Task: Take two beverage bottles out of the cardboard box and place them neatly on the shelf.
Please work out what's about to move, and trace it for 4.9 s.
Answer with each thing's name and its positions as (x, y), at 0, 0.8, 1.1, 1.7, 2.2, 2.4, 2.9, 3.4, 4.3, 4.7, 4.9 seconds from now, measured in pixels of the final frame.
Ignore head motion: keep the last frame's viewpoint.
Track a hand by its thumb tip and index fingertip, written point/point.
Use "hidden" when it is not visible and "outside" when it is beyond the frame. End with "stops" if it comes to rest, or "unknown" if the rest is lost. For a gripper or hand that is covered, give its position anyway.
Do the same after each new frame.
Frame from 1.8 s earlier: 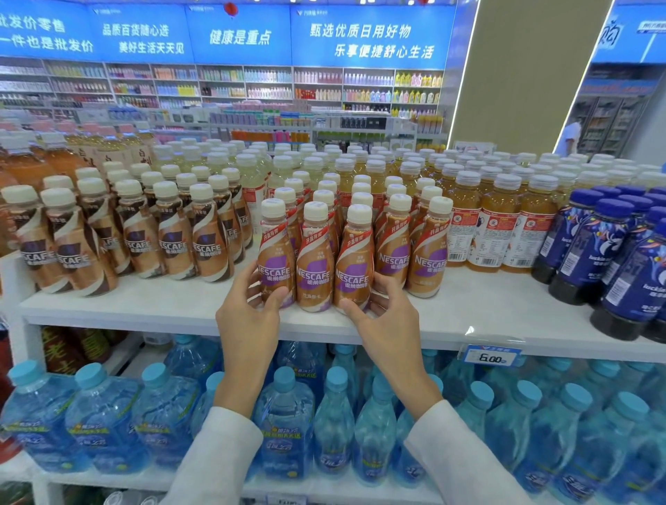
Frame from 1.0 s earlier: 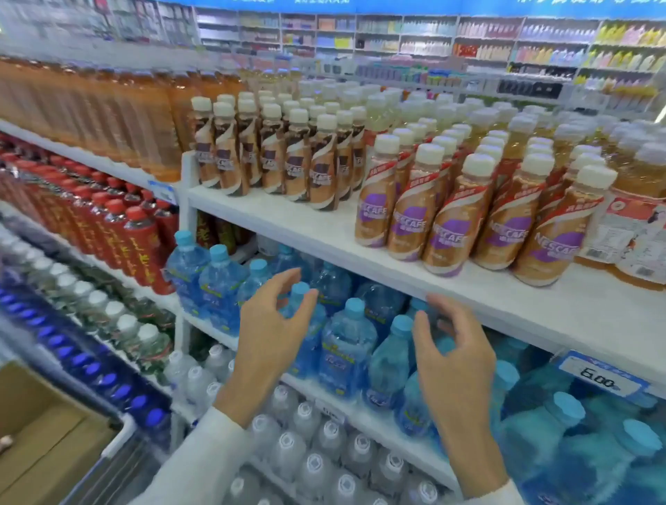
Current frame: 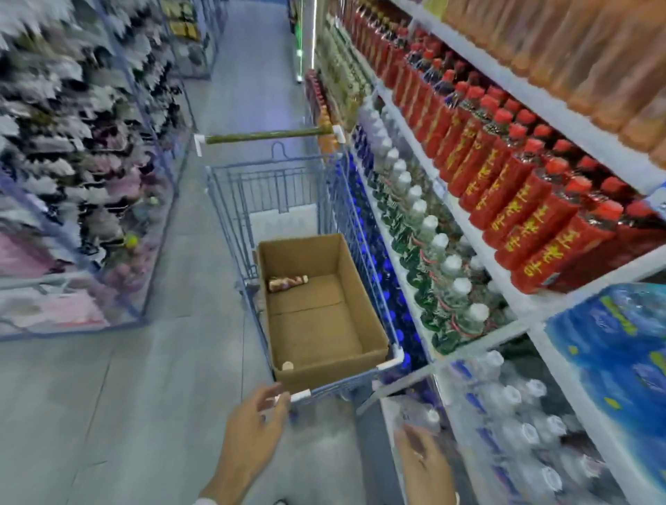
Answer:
Nescafe bottle with purple label: (287, 282) (287, 282) (287, 282) (287, 282) (288, 283) (286, 291) (293, 291) (300, 296) (431, 342) outside outside
Nescafe bottle with purple label: (287, 369) (287, 369) (287, 369) (298, 331) (331, 280) (334, 290) (342, 294) (349, 251) (518, 361) outside hidden
left hand: (288, 398)/(287, 393) (271, 302)/(271, 301) (275, 292)/(274, 292) (280, 282)/(279, 280) (293, 275)/(289, 273) (288, 286)/(281, 278) (299, 287)/(288, 285) (315, 266)/(306, 277) (459, 352)/(455, 343) outside outside
right hand: (395, 436)/(393, 428) (321, 328)/(319, 323) (303, 371)/(293, 359) (296, 336)/(294, 330) (329, 282)/(330, 283) (331, 291)/(332, 293) (337, 296)/(337, 296) (345, 246)/(342, 251) (536, 346)/(512, 338) outside unknown

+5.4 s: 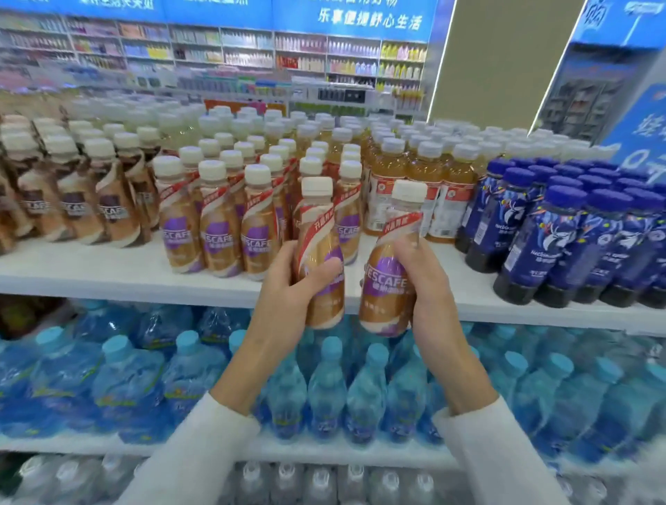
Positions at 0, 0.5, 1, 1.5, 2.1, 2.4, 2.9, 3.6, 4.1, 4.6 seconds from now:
Nescafe bottle with purple label: (319, 253) (334, 236) (335, 237) (337, 236) (321, 237) (304, 232) (300, 229) stops
Nescafe bottle with purple label: (392, 259) (391, 240) (390, 241) (385, 240) (364, 238) (346, 235) (342, 233) (341, 231) (339, 242) (339, 242)
left hand: (339, 266)/(332, 248) (352, 248)/(335, 222) (347, 276)/(315, 249) (348, 277)/(322, 241) (331, 277)/(297, 249) (316, 272)/(285, 246) (309, 269)/(284, 247) (314, 269)/(284, 247) (296, 273)/(272, 254) (78, 255)/(70, 245)
right hand: (390, 238)/(378, 245) (385, 227)/(393, 207) (370, 279)/(396, 246) (367, 280)/(390, 247) (345, 281)/(372, 250) (328, 275)/(355, 248) (323, 271)/(352, 244) (321, 267)/(353, 244) (326, 274)/(360, 246) (227, 273)/(253, 241)

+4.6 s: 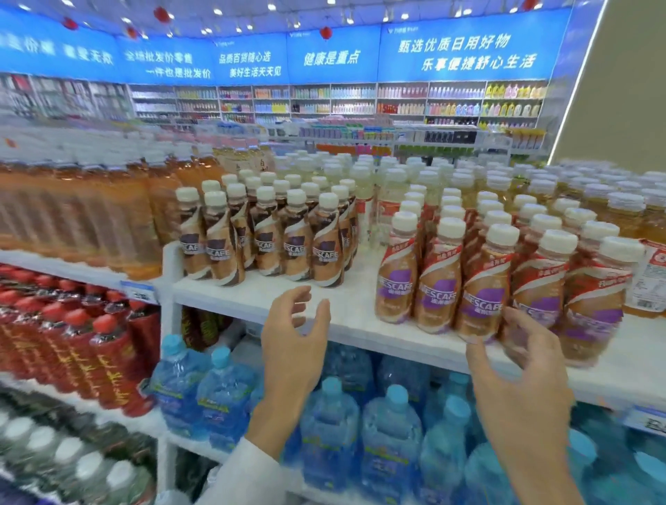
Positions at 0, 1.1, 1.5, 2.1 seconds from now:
left hand: (321, 298)/(310, 287) (232, 269)/(208, 249) (199, 259)/(182, 239) (203, 257)/(184, 233)
right hand: (470, 337)/(505, 307) (310, 263)/(343, 243) (272, 267)/(300, 243) (212, 269)/(238, 251)

